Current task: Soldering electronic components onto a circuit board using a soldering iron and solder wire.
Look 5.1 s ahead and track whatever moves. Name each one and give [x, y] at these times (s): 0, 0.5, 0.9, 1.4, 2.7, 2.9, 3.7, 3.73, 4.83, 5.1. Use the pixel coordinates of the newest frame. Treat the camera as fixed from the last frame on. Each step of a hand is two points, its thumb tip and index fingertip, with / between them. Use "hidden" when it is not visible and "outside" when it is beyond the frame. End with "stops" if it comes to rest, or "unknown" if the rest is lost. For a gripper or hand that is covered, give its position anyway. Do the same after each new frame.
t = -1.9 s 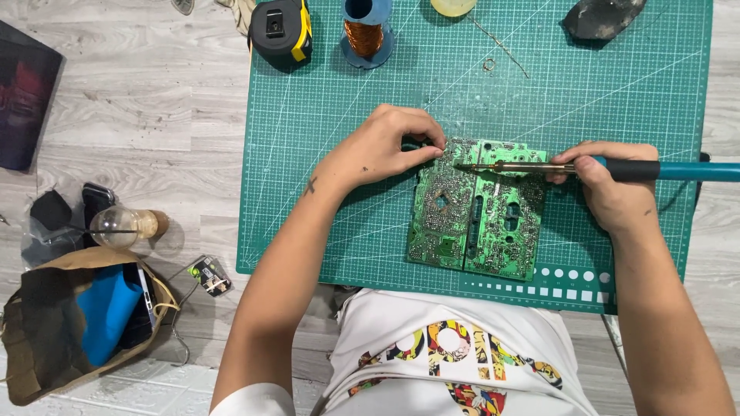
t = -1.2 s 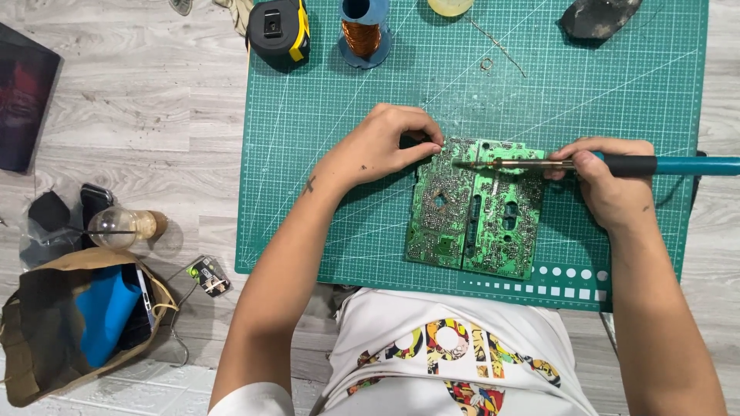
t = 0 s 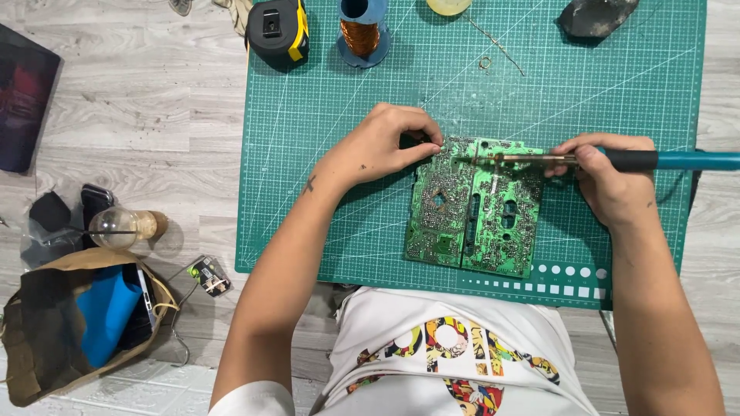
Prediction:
teal soldering iron: [614, 161] [614, 160] [616, 160] [617, 160] [622, 158] [622, 160] [618, 159] [618, 159] [642, 156] [640, 157]
right hand: [580, 150]/[563, 147] [580, 151]/[563, 148] [585, 153]/[566, 149] [585, 149]/[568, 148] [589, 148]/[574, 150] [590, 149]/[573, 150] [583, 147]/[569, 147] [583, 147]/[568, 147] [607, 141]/[593, 145] [608, 140]/[589, 143]

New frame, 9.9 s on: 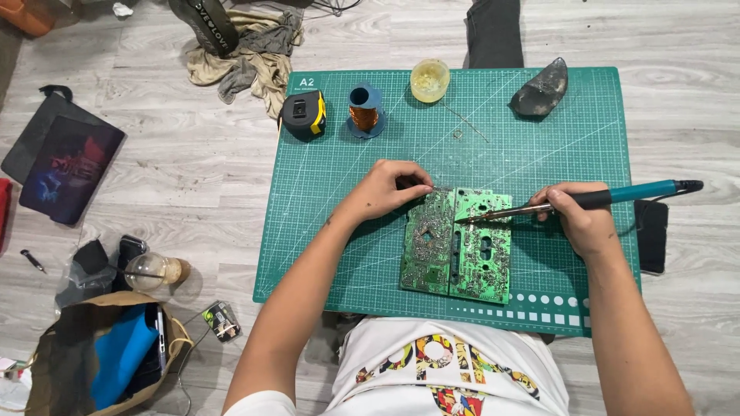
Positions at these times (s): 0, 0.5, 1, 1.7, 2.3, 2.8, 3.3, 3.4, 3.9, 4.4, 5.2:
teal soldering iron: [580, 201] [578, 200] [576, 202] [578, 199] [578, 190] [569, 197] [566, 187] [566, 181] [567, 185] [566, 188] [563, 189]
short piece of solder wire: [443, 188] [440, 186] [440, 187] [440, 190] [434, 188] [427, 186] [429, 183] [432, 186] [432, 191] [435, 191] [436, 197]
left hand: [428, 191]/[432, 187] [425, 189]/[429, 183] [426, 190]/[429, 184] [427, 192]/[429, 186] [420, 189]/[424, 184] [413, 185]/[417, 179] [417, 186]/[420, 181] [420, 189]/[419, 185] [419, 192]/[422, 190] [425, 194]/[426, 190] [426, 200]/[427, 196]
right hand: [551, 192]/[537, 198] [551, 193]/[536, 200] [550, 195]/[537, 201] [551, 189]/[539, 197] [558, 182]/[544, 185] [550, 187]/[535, 203] [535, 181]/[522, 192] [537, 171]/[528, 181] [528, 193]/[532, 190] [531, 192]/[529, 191] [528, 192]/[525, 192]

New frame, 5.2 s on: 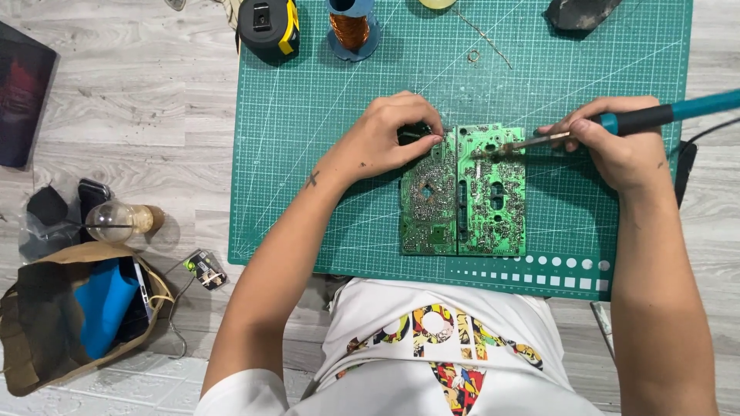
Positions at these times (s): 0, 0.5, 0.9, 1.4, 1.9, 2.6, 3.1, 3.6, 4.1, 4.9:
teal soldering iron: [622, 122] [621, 124] [618, 124] [625, 114] [639, 110] [635, 112] [631, 114] [630, 116] [630, 113] [637, 85]
short piece of solder wire: [449, 136] [451, 140] [454, 142] [459, 134] [466, 128] [467, 133] [467, 135] [469, 136] [468, 132] [465, 117]
left hand: [435, 140]/[437, 135] [438, 145]/[440, 140] [442, 145]/[443, 140] [449, 137]/[447, 134] [455, 129]/[456, 127] [458, 137]/[458, 133] [460, 138]/[457, 135] [462, 139]/[459, 135] [459, 137]/[460, 130] [453, 121]/[452, 119]
right hand: [571, 125]/[567, 125] [569, 126]/[567, 124] [566, 126]/[567, 125] [582, 110]/[581, 107] [605, 97]/[604, 102] [594, 105]/[593, 109] [591, 106]/[589, 109] [589, 113]/[584, 112] [583, 108]/[580, 110] [588, 86]/[579, 89]

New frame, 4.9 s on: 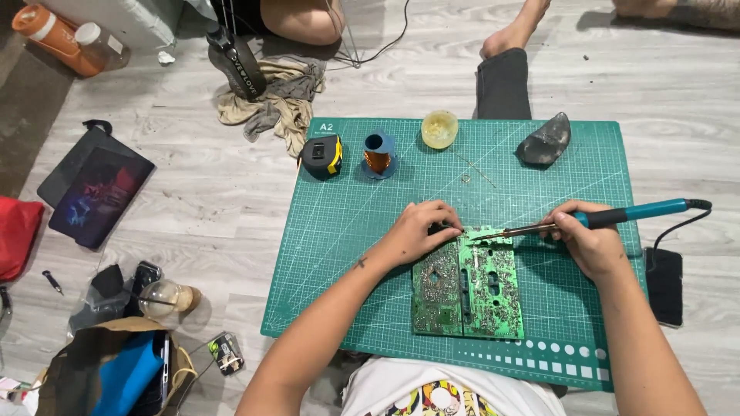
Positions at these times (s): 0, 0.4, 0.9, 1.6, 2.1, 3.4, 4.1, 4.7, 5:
teal soldering iron: [590, 220] [582, 232] [579, 235] [583, 233] [579, 238] [597, 241] [579, 243] [573, 227] [575, 228]
green circuit board: [467, 283] [467, 283] [467, 283] [467, 283] [467, 283] [453, 256] [454, 260] [449, 264] [449, 264]
short piece of solder wire: [467, 231] [462, 231] [458, 236] [457, 236] hidden [459, 223] [453, 219] [445, 201] [447, 206]
left hand: [458, 233]/[458, 231] [454, 232]/[454, 232] [450, 239]/[448, 239] [450, 237]/[449, 238] [441, 306]/[447, 304] [453, 225]/[450, 224] [444, 223]/[447, 219] [436, 205]/[436, 202] [438, 209]/[439, 205]
right hand: [556, 217]/[550, 219] [548, 232]/[544, 230] [552, 233]/[543, 235] [561, 227]/[553, 231] [581, 219]/[558, 238] [573, 239]/[565, 236] [551, 242]/[546, 241] [545, 226]/[537, 229] [545, 229]/[539, 232]

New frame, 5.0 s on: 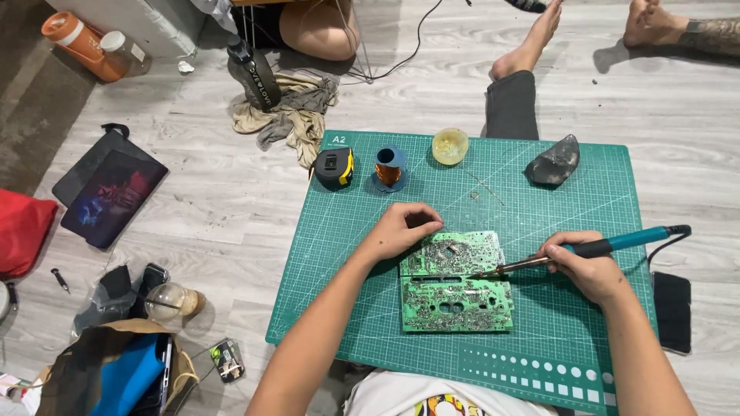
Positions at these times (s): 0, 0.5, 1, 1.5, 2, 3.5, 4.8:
teal soldering iron: [578, 251] [573, 252] [545, 237] [537, 244] stops
short piece of solder wire: [449, 225] [444, 224] [443, 221] [439, 218] [432, 224] [432, 224] [466, 241]
left hand: [440, 229]/[441, 225] [435, 228]/[437, 225] [431, 224]/[435, 222] [431, 226]/[432, 216] [377, 98]/[388, 33] [429, 229]/[433, 215] [462, 243]/[463, 240]
right hand: [548, 251]/[542, 254] [543, 250]/[542, 254] [559, 244]/[528, 243] [550, 259]/[552, 215] [556, 81]/[573, 38] [550, 265]/[547, 233] [475, 244]/[473, 236]

